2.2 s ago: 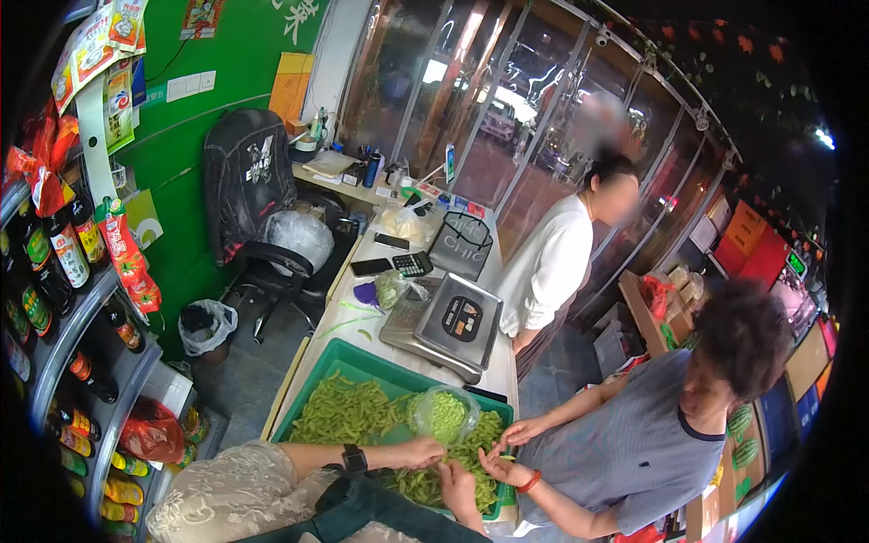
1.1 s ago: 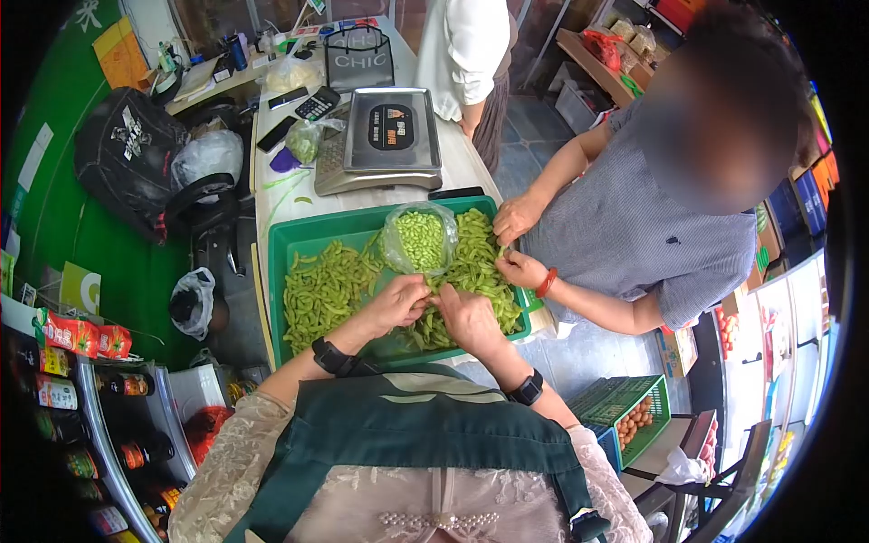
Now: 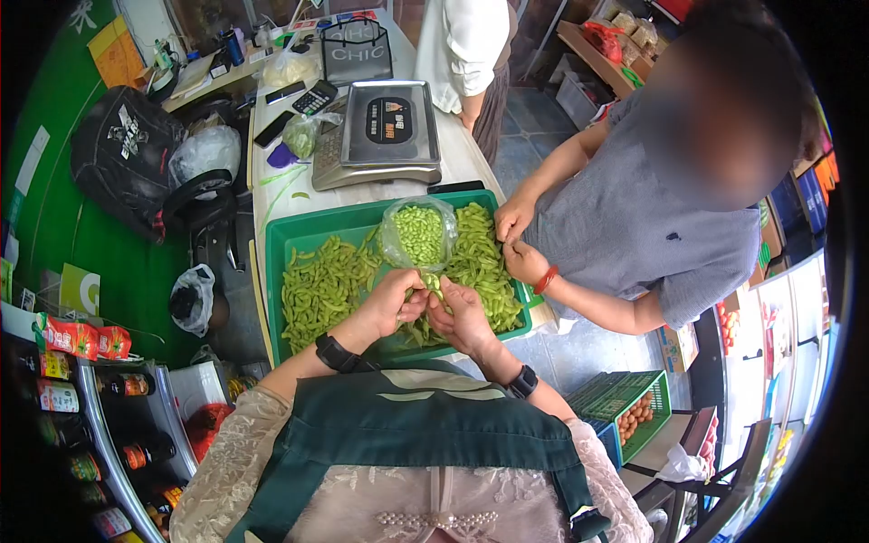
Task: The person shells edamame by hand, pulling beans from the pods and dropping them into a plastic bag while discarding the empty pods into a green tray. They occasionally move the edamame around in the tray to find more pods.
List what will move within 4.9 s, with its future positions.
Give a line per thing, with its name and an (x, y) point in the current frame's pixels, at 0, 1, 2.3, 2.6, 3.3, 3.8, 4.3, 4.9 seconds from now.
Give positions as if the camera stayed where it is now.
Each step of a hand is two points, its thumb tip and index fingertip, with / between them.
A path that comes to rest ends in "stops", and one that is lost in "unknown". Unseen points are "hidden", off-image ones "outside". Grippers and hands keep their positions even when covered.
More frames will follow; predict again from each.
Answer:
green edamame pod: (433, 284) (413, 294) (413, 316) hidden hidden hidden hidden hidden
green edamame pod: hidden hidden hidden hidden (391, 337) (403, 321) (416, 305) (426, 307)
left hand: (421, 281)/(418, 293) (405, 291)/(402, 304) (405, 312)/(404, 326) (407, 326)/(403, 337) (413, 295)/(422, 332) (407, 303)/(409, 318) (414, 292)/(418, 317) (418, 297)/(428, 311)
right hand: (450, 278)/(438, 303) (422, 296)/(413, 306) (423, 330)/(412, 331) (442, 322)/(435, 331) (403, 332)/(402, 321) (427, 308)/(424, 307) (425, 308)/(427, 301) (429, 307)/(439, 308)

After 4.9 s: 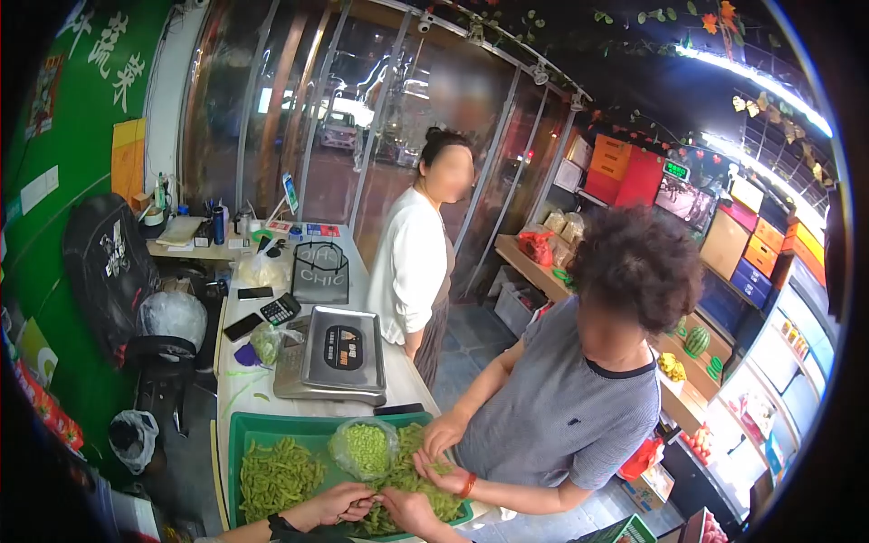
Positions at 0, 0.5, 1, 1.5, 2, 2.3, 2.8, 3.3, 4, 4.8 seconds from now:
left hand: (369, 491)/(378, 501) (370, 493)/(370, 500) (372, 498)/(373, 507) (376, 493)/(377, 498) (381, 487)/(377, 494) (385, 478)/(397, 492) (381, 488)/(384, 506) (378, 488)/(385, 497) (372, 490)/(373, 495) (371, 493)/(369, 500)
right hand: (379, 498)/(386, 499) (380, 503)/(389, 509) (377, 498)/(375, 506) (377, 495)/(380, 503) (397, 490)/(392, 497) (380, 501)/(380, 496) (391, 491)/(393, 489) (389, 497)/(393, 495) (384, 496)/(389, 496) (377, 494)/(378, 509)

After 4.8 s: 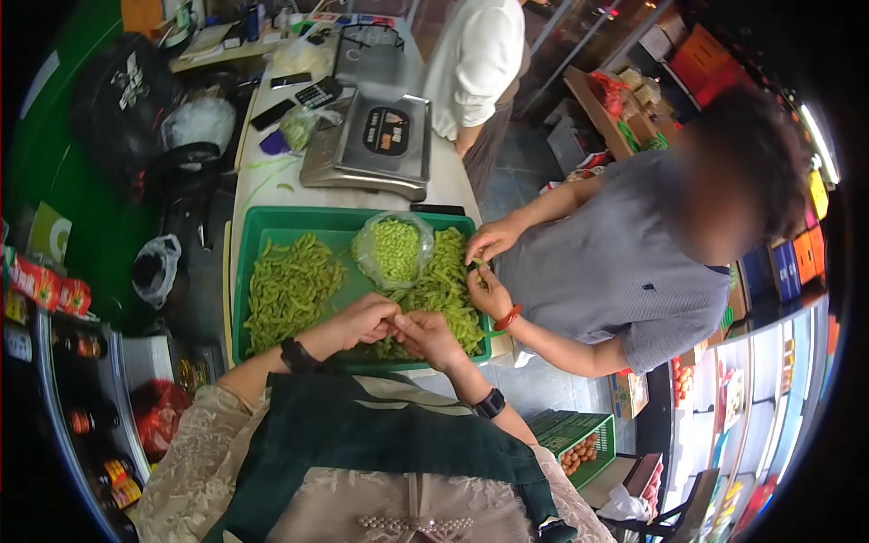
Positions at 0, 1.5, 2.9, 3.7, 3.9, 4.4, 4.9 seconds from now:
green edamame pod: hidden (380, 312) (384, 286) (385, 303) (386, 294) (387, 298) (397, 308)
left hand: (393, 313)/(389, 322) (373, 303)/(383, 302) (380, 287)/(385, 291) (377, 297)/(386, 304) (376, 293)/(383, 301) (384, 298)/(380, 318) (391, 297)/(393, 304)
right hand: (401, 315)/(398, 335) (428, 217)/(408, 226) (381, 285)/(378, 287) (389, 304)/(403, 306) (385, 295)/(399, 306) (392, 295)/(389, 316) (406, 302)/(397, 312)

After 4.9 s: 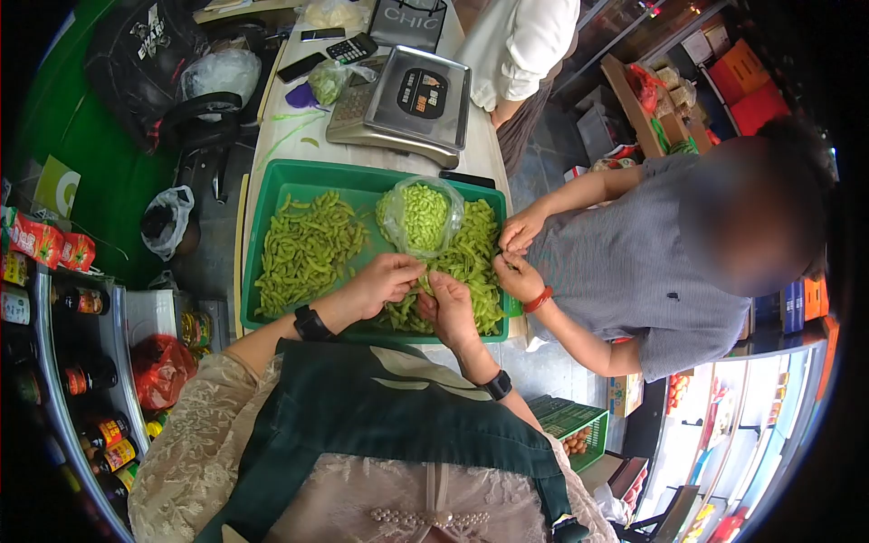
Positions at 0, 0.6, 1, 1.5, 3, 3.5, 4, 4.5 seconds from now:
green edamame pod: hidden hidden hidden hidden hidden hidden (391, 264) (429, 286)
left hand: (420, 269)/(421, 277) (418, 264)/(423, 240) (420, 270)/(427, 239) (421, 272)/(417, 288) (413, 289)/(403, 302) (320, 230)/(319, 224) (383, 264)/(377, 256) (428, 280)/(428, 300)
right hand: (435, 275)/(424, 285) (467, 288)/(463, 282) (437, 279)/(438, 272) (429, 287)/(439, 280) (422, 285)/(411, 299) (475, 296)/(468, 300) (428, 277)/(412, 283) (427, 295)/(438, 292)

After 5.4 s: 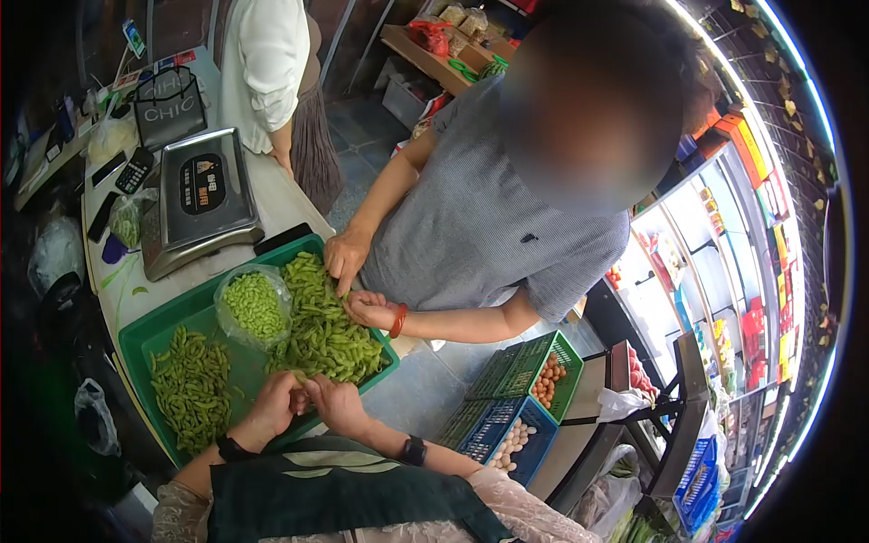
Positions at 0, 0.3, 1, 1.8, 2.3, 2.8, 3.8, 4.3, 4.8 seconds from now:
left hand: (298, 377)/(302, 388) (298, 386)/(299, 395) (288, 396)/(285, 405) (281, 376)/(284, 388) (297, 363)/(293, 380) (284, 368)/(282, 356) (184, 339)/(176, 325) (182, 344)/(176, 334) (162, 375)/(160, 376)
right hand: (306, 386)/(316, 390) (314, 379)/(314, 405) (297, 385)/(292, 409) (291, 383)/(297, 400) (311, 383)/(303, 387) (338, 380)/(330, 378) (284, 381)/(275, 393) (296, 408)/(287, 420) (340, 448)/(330, 455)

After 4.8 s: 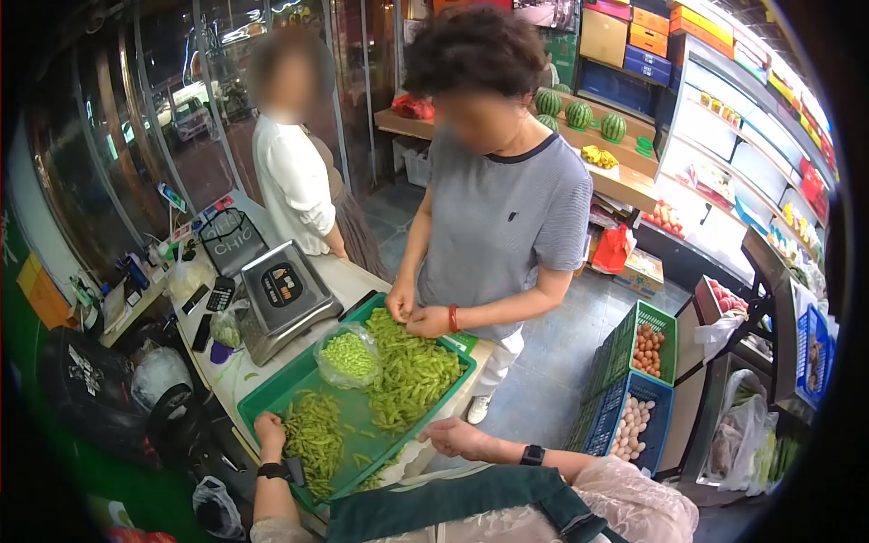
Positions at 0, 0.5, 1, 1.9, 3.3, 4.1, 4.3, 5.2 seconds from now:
handful of edamame pods: hidden hidden (303, 441) (425, 445) (419, 476) (429, 495) (428, 491) (419, 428)
left hand: (279, 425)/(277, 426) (288, 422)/(288, 419) (300, 434)/(298, 426) (431, 430)/(439, 420) (412, 462)/(421, 459) (430, 475)/(435, 487) (431, 470)/(431, 486) (416, 418)/(420, 427)
right hand: (427, 430)/(422, 440) (449, 377)/(442, 388) (430, 356)/(424, 365) (458, 416)/(463, 415) (428, 448)/(432, 455) (434, 475)/(444, 474) (434, 470)/(443, 468) (423, 423)/(434, 424)

